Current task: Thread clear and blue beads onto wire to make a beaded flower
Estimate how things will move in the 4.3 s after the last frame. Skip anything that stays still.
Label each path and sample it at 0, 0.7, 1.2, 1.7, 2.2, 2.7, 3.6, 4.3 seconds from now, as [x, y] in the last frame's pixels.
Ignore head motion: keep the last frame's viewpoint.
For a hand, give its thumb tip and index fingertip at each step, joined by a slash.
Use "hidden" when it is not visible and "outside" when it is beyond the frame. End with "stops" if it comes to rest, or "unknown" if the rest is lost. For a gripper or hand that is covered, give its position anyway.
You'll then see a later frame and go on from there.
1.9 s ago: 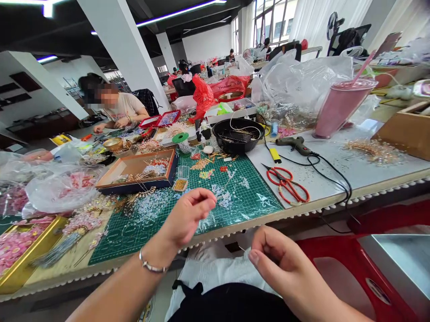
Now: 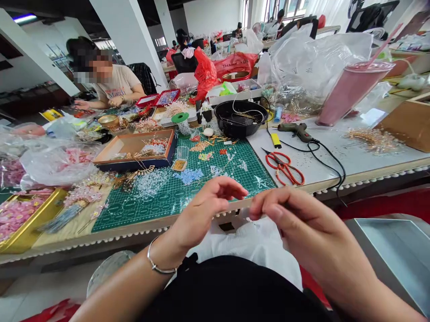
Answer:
thin wire with beaded flower: [247, 217] [224, 218] [226, 225] [227, 227] [228, 225] [228, 229] [240, 220] [237, 221]
left hand: [230, 203]/[243, 192] [236, 218]/[245, 218] [234, 232]/[230, 216] [231, 233]/[231, 222] [230, 232]/[235, 223] [234, 235]/[241, 216] [234, 219]/[235, 217] [234, 218]/[231, 215]
right hand: [265, 205]/[262, 216] [283, 214]/[283, 227] [243, 226]/[246, 236] [241, 227]/[242, 239] [243, 225]/[241, 230] [240, 231]/[237, 238] [253, 228]/[252, 229] [241, 224]/[243, 233]

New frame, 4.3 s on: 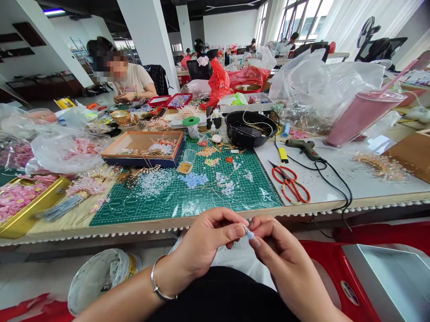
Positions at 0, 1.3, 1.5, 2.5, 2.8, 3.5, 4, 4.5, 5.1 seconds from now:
thin wire with beaded flower: [249, 233] [255, 237] [253, 239] [250, 241] [251, 241] [250, 246] [251, 242] [252, 244] [254, 251]
left hand: [248, 231]/[244, 227] [254, 234]/[252, 231] [252, 233]/[250, 229] [251, 235]/[250, 234] [249, 235]/[248, 234] [250, 235]/[250, 235] [251, 230]/[252, 234] [254, 234]/[258, 241] [256, 241]/[254, 247]
right hand: [253, 237]/[255, 247] [260, 243]/[263, 254] [255, 245]/[259, 258] [252, 246]/[259, 232] [257, 240]/[266, 230] [249, 247]/[262, 270] [249, 245]/[261, 266] [248, 250]/[263, 265] [257, 226]/[251, 234]

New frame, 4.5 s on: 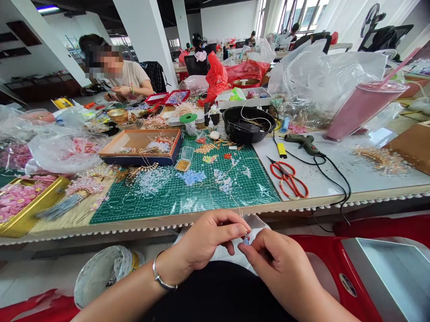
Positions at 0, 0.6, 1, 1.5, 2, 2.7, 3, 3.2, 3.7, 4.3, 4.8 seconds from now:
thin wire with beaded flower: [246, 240] [247, 246] [245, 247] [239, 232] [242, 225] [239, 224] [240, 224] [238, 225] [239, 231] [244, 238] [239, 234]
left hand: [248, 230]/[251, 236] [249, 237]/[248, 242] [247, 237]/[245, 243] [240, 222]/[240, 228] [238, 217]/[241, 219] [239, 213]/[243, 217] [238, 214]/[242, 218] [236, 216]/[239, 220] [241, 227]/[238, 234] [247, 239]/[245, 243] [241, 229]/[239, 235]
right hand: [243, 245]/[257, 260] [250, 222]/[245, 229] [244, 219]/[249, 228] [278, 195]/[275, 203] [240, 228]/[239, 248] [238, 227]/[236, 247] [236, 226]/[238, 248] [239, 232]/[246, 253] [249, 220]/[241, 215] [242, 204]/[257, 217] [263, 200]/[279, 217]

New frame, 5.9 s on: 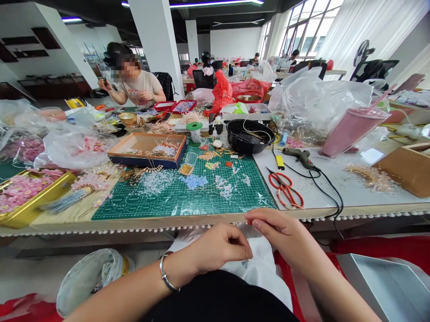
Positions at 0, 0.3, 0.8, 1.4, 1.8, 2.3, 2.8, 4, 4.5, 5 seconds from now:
thin wire with beaded flower: [247, 260] [244, 265] [254, 219] [277, 220] [283, 217] [293, 222] [298, 235] [286, 212] [280, 223] [276, 233]
small clear bead: hidden hidden hidden hidden hidden [285, 202] [289, 213] hidden hidden hidden
small clear bead: hidden hidden hidden hidden hidden hidden hidden hidden [278, 205] [273, 213]
left hand: [251, 257]/[253, 260] [248, 261]/[251, 265] [245, 226]/[253, 213] [254, 181]/[254, 185] [257, 182]/[256, 187] [286, 201]/[280, 202] [290, 213]/[286, 211] [268, 180]/[266, 183] [280, 202]/[275, 203] [273, 211]/[270, 210]
right hand: [255, 225]/[245, 223] [253, 227]/[249, 234] [259, 220]/[264, 234] [278, 221]/[281, 236] [277, 223]/[280, 235] [299, 202]/[298, 220] [300, 210]/[297, 229] [286, 210]/[287, 223] [283, 205]/[284, 221] [280, 213]/[280, 230]

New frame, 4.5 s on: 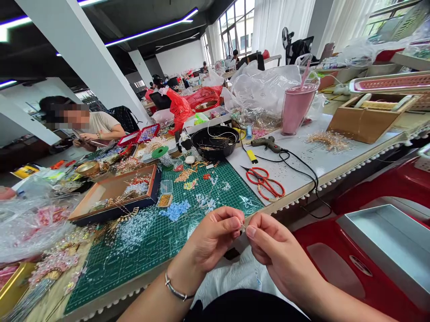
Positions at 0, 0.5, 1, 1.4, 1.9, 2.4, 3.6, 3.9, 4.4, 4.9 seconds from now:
thin wire with beaded flower: [250, 246] [246, 264] [242, 272] [227, 301] [216, 278] [220, 287] [222, 299] [222, 297] [229, 302] [226, 301]
small clear bead: [243, 225] [238, 240] [236, 248] hidden hidden hidden hidden hidden hidden hidden
left hand: [242, 222]/[241, 223] [237, 237]/[236, 236] [235, 249]/[233, 249] [225, 278]/[222, 273] [212, 276]/[207, 281] [158, 215]/[163, 214] [163, 219]/[162, 218] [159, 220]/[159, 218] [204, 279]/[203, 260] [206, 279]/[204, 265]
right hand: [246, 224]/[255, 239] [243, 238]/[253, 254] [239, 247]/[248, 262] [227, 262]/[235, 274] [220, 266]/[228, 280] [222, 257]/[233, 270] [215, 277]/[230, 288] [214, 275]/[227, 287] [215, 277]/[226, 289] [213, 273]/[224, 288]

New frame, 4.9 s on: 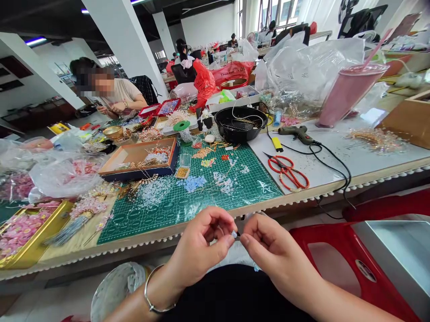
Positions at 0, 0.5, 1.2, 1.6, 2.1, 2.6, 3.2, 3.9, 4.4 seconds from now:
thin wire with beaded flower: [253, 259] [252, 261] [247, 253] [241, 240] hidden hidden [250, 227] [256, 243] [256, 248]
light blue petal bead: [234, 234] [241, 241] hidden hidden hidden hidden hidden hidden hidden
left hand: [232, 239]/[232, 226] [238, 242]/[242, 246] [233, 242]/[237, 247] [231, 231]/[235, 235] [186, 170]/[185, 166] [185, 170]/[184, 165] [233, 204]/[230, 205] [254, 242]/[248, 240] [254, 245]/[248, 243]
right hand: [240, 235]/[250, 249] [245, 237]/[250, 250] [242, 246]/[247, 249] [239, 232]/[247, 243] [242, 237]/[253, 246] [243, 238]/[255, 246] [252, 225]/[264, 239] [255, 243]/[269, 258] [260, 247]/[272, 264]

